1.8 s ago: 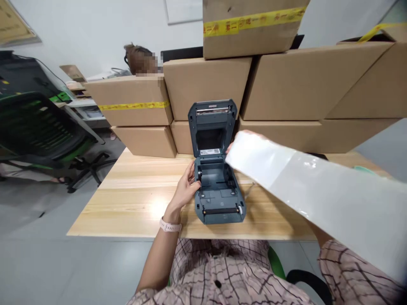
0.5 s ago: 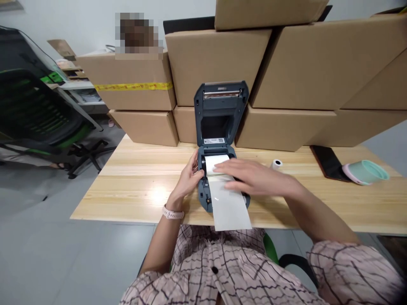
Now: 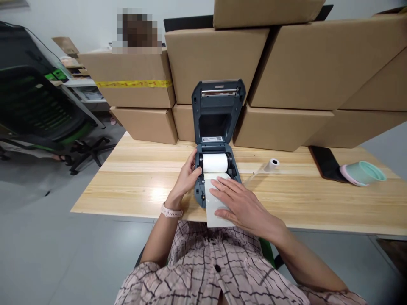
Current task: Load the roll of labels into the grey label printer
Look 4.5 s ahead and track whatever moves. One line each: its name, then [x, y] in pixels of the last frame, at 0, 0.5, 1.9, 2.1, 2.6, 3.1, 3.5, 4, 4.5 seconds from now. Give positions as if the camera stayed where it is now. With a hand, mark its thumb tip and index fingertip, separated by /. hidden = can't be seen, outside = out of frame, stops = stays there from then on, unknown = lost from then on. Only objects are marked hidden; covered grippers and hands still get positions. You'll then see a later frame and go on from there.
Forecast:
grey label printer: [216, 151] [217, 149] [220, 152] [220, 152] [217, 173] stops
left hand: [203, 166]/[199, 147] [203, 165]/[201, 150] [222, 209]/[230, 199] [221, 221]/[231, 213] [193, 178]/[179, 156] [207, 181]/[193, 161] [206, 213]/[203, 218] [204, 208]/[202, 222] [203, 201]/[193, 178]
right hand: [214, 211]/[209, 192] [208, 213]/[208, 190] [248, 172]/[238, 159] [250, 83]/[242, 75] [244, 185]/[229, 173] [240, 192]/[226, 182] [240, 193]/[228, 181] [217, 192]/[217, 185] [240, 199]/[243, 174]

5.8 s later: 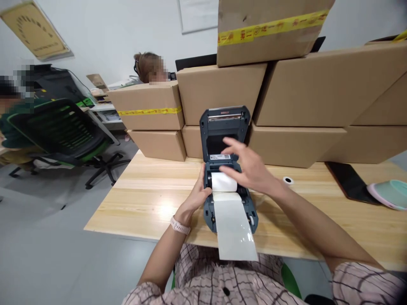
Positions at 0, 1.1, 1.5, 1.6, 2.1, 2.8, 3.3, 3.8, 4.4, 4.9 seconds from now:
large white label roll: [224, 182] [263, 165] [256, 168] stops
small white paper roll: [288, 182] [288, 182] [288, 182] [288, 182] [309, 181] [220, 188] [221, 188] [222, 188] [224, 189] [226, 191]
left hand: [212, 190]/[205, 162] [212, 190]/[205, 162] [212, 190]/[206, 162] [212, 190]/[206, 162] [213, 191]/[207, 162] [213, 191]/[207, 161] [215, 190]/[208, 162] [216, 190]/[209, 162] [218, 189]/[210, 163] [220, 187]/[209, 164]
right hand: [223, 164]/[224, 134] [257, 167]/[262, 141] [268, 172]/[265, 147] [282, 177]/[278, 152] [303, 182]/[281, 172] [218, 193]/[205, 174] [230, 224]/[219, 204] [227, 237]/[218, 212] [236, 231]/[225, 217] [262, 156]/[256, 132]

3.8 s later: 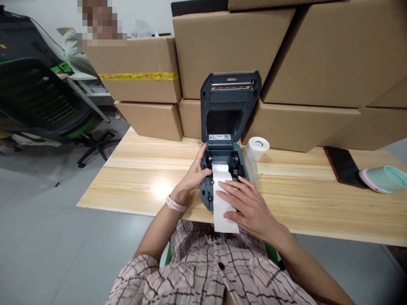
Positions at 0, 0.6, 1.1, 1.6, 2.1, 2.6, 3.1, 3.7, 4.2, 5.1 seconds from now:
grey label printer: [226, 147] [225, 146] [226, 148] [232, 164] [226, 175] [227, 175] [226, 175] [234, 171] [227, 155] [223, 151]
left hand: [213, 171]/[208, 143] [215, 170]/[208, 144] [217, 168]/[207, 144] [185, 164]/[182, 147] [220, 181]/[203, 156] [205, 208]/[207, 222] [220, 217]/[219, 236] [195, 159]/[194, 153] [217, 167]/[203, 142] [208, 170]/[198, 143]
right hand: [222, 216]/[214, 193] [232, 210]/[222, 197] [270, 135]/[266, 106] [282, 134]/[252, 113] [247, 202]/[232, 178] [245, 197]/[232, 181] [237, 198]/[227, 183] [244, 193]/[251, 155] [241, 100]/[237, 81] [229, 173]/[212, 163]

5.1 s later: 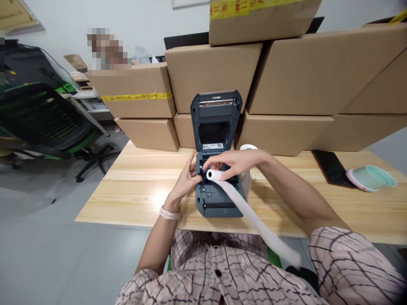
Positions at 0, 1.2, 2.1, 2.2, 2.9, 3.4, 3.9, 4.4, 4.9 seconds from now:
grey label printer: [217, 159] [217, 158] [217, 158] [217, 156] [216, 158] [217, 157] [218, 157] [221, 180] [219, 178]
large white label roll: [248, 151] [245, 154] [214, 170] [214, 171] [215, 170] [216, 170] [217, 172] hidden hidden
small white paper roll: [214, 175] [272, 172] stops
left hand: [203, 178]/[193, 153] [203, 177]/[195, 152] [203, 178]/[195, 152] [203, 178]/[196, 152] [206, 176]/[200, 154] [214, 187]/[201, 166] [216, 205]/[194, 178] [196, 193]/[178, 168] [209, 194]/[188, 170]
right hand: [222, 180]/[206, 171] [247, 161]/[241, 148] [208, 184]/[206, 168] [208, 183]/[206, 168] [219, 233]/[209, 202] [217, 239]/[208, 199] [246, 97]/[239, 87] [247, 184]/[227, 173] [240, 203]/[228, 187]

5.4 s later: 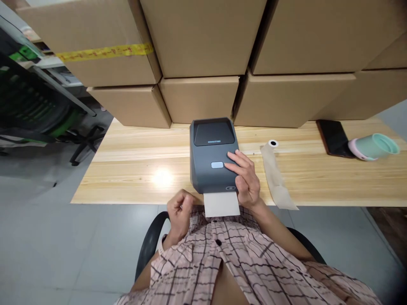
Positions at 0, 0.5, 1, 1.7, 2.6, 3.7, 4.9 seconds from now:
grey label printer: [215, 156] [215, 157] [215, 156] [217, 148] [214, 134] [214, 136] [214, 131]
large white label roll: hidden hidden hidden [213, 147] [210, 147] [247, 131] [247, 131]
small white paper roll: [272, 146] [272, 146] [272, 146] [272, 146] [272, 146] [272, 146] [207, 156]
left hand: [191, 188]/[191, 191] [208, 207]/[204, 227] [200, 188]/[188, 164] [178, 142]/[178, 123] [195, 155]/[192, 134] stops
right hand: [238, 179]/[223, 165] [229, 183]/[216, 168] [238, 185]/[240, 157] [238, 139]/[252, 92] [209, 157]/[191, 128] [267, 129]/[264, 106] [209, 168]/[201, 157]

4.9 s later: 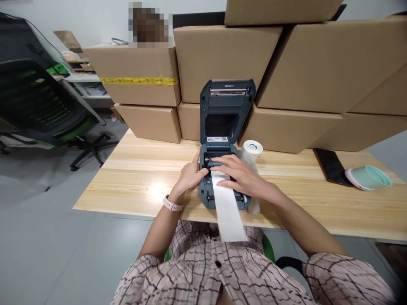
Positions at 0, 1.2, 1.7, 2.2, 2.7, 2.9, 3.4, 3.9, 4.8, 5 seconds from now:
grey label printer: [223, 150] [223, 150] [229, 167] [226, 172] [227, 175] [227, 177] [225, 172] [230, 168] [222, 151] [223, 150]
left hand: [205, 170]/[203, 150] [211, 164]/[205, 150] [184, 153]/[186, 143] [208, 204]/[220, 187] [200, 210]/[206, 221] [229, 221]/[224, 237] [191, 201]/[198, 209] [194, 188]/[194, 167] [215, 166]/[202, 144] [214, 167]/[202, 144]
right hand: [218, 183]/[211, 172] [270, 130]/[267, 108] [278, 136]/[243, 134] [244, 198]/[231, 182] [245, 194]/[231, 184] [245, 195]/[231, 181] [218, 199]/[221, 186] [261, 206]/[268, 161] [241, 127]/[234, 118] [222, 164]/[215, 167]

